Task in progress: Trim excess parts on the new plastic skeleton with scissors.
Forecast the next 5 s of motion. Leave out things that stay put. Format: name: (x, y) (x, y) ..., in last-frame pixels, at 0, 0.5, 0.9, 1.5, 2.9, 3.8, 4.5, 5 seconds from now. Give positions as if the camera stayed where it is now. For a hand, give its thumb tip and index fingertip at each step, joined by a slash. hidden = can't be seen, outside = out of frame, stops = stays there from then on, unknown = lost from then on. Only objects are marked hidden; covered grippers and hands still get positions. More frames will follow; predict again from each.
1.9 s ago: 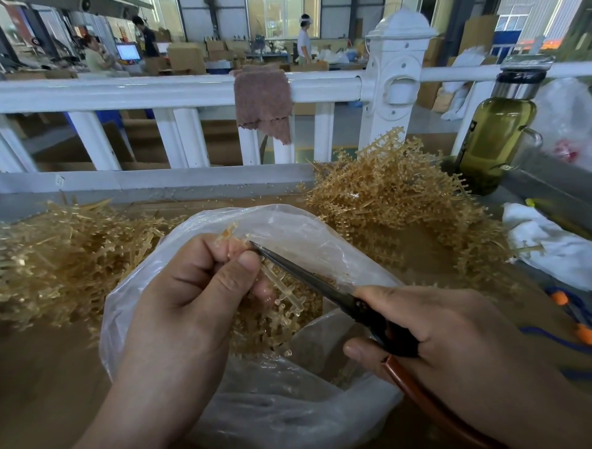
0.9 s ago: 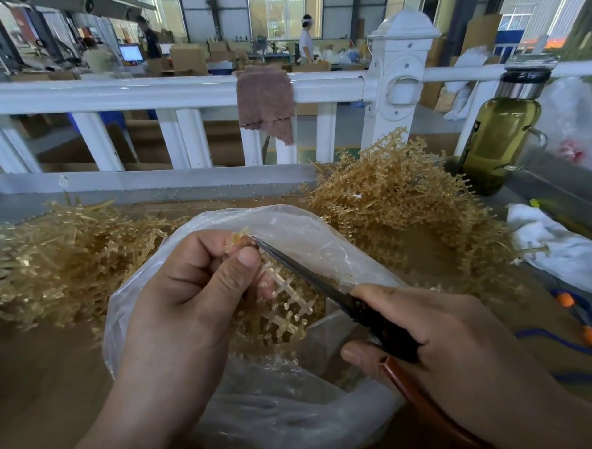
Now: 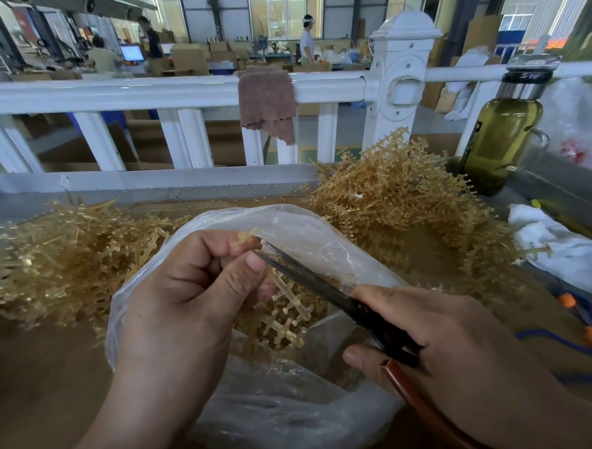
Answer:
amber branched plastic skeleton: (279, 293) (281, 292) (280, 293) (277, 295) (282, 309) (281, 308) (288, 316) (285, 314)
left hand: (268, 266)/(264, 255) (260, 263)/(261, 259) (264, 261)/(256, 265) (251, 257)/(252, 249) (258, 254)/(255, 267) (247, 257)/(252, 267) (262, 260)/(262, 274) (265, 258)/(260, 275)
right hand: (345, 358)/(335, 296) (351, 350)/(344, 301) (348, 347)/(350, 322) (345, 351)/(346, 315) (344, 351)/(339, 322) (341, 353)/(342, 318) (347, 343)/(345, 322) (340, 363)/(337, 321)

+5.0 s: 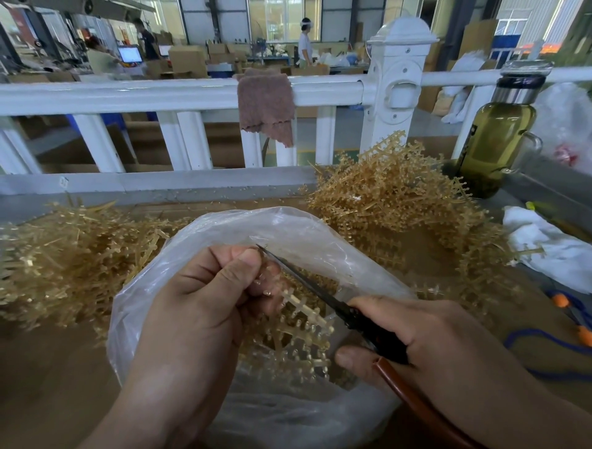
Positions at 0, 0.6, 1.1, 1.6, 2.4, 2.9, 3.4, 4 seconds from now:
black scissors with red-brown handles: (365, 326) (365, 300) (339, 271) (359, 245) (395, 221) (381, 225) (385, 313) (374, 321)
amber branched plastic skeleton: (286, 315) (278, 324) (296, 318) (315, 300) (310, 285) (286, 274) (216, 239) (235, 246)
left hand: (266, 260)/(261, 276) (255, 263)/(261, 274) (289, 244)/(276, 243) (305, 318)/(302, 293) (270, 262)/(257, 240) (319, 298)/(316, 292) (237, 247)/(236, 251) (247, 253)/(260, 261)
right hand: (339, 362)/(336, 322) (327, 358)/(315, 276) (286, 296)/(293, 223) (338, 267)/(323, 321) (340, 255)/(356, 211) (338, 252)/(347, 209) (360, 347)/(325, 297) (345, 357)/(328, 311)

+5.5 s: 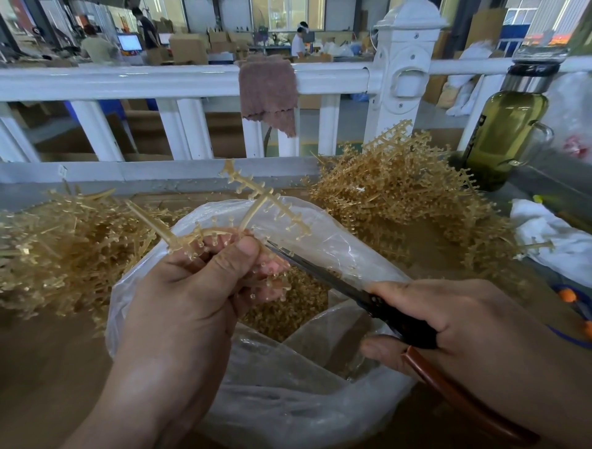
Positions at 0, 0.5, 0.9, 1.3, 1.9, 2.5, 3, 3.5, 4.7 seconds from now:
left hand: (251, 243)/(263, 249) (256, 238)/(264, 249) (252, 239)/(266, 249) (261, 238)/(266, 247) (259, 235)/(268, 251) (254, 245)/(266, 250) (260, 244)/(278, 252) (257, 251)/(269, 254) (260, 252)/(265, 260)
right hand: (362, 352)/(349, 300) (357, 350)/(351, 301) (356, 354)/(346, 303) (353, 359)/(346, 320) (360, 349)/(364, 329) (355, 354)/(361, 327) (356, 346)/(360, 328) (352, 358)/(362, 337) (349, 360)/(348, 320)

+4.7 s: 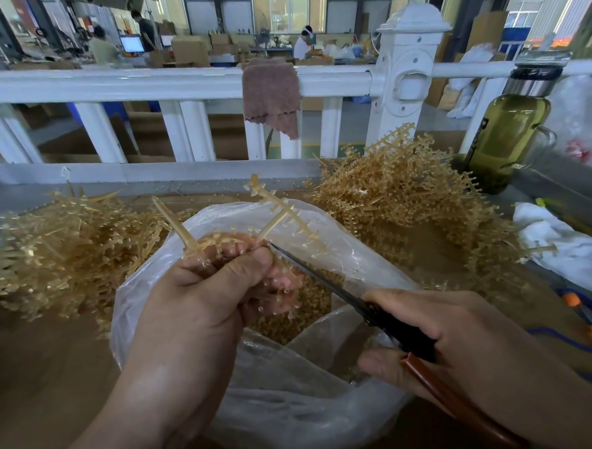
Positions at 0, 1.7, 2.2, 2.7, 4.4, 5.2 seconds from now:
amber branched plastic skeleton: (253, 241) (253, 242) (255, 242) (257, 242) (263, 247) (261, 251)
left hand: (266, 255)/(271, 264) (258, 249)/(263, 253) unknown
right hand: (356, 365)/(353, 324) (347, 355)/(332, 326) (355, 367)/(335, 300) (356, 380)/(332, 301) (351, 377)/(349, 340) (348, 380)/(339, 305)

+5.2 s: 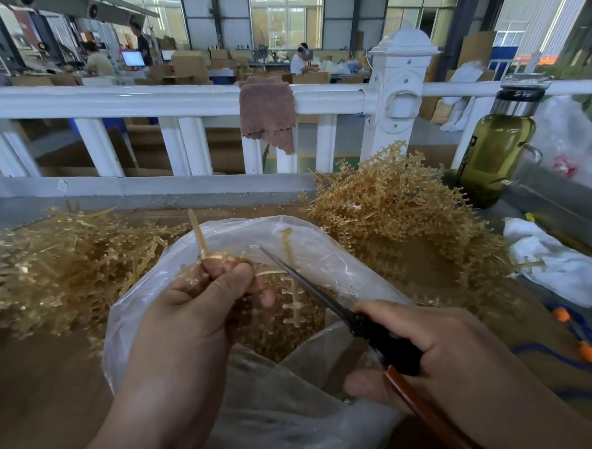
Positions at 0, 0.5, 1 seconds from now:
black scissors with red-brown handles: (372, 333) (378, 320) (375, 331)
amber branched plastic skeleton: (254, 270) (258, 279) (261, 289)
left hand: (248, 271)/(254, 285) (254, 274)/(256, 283) (277, 292)/(233, 236)
right hand: (339, 402)/(330, 325) (362, 344)/(361, 287) (358, 350)/(356, 324)

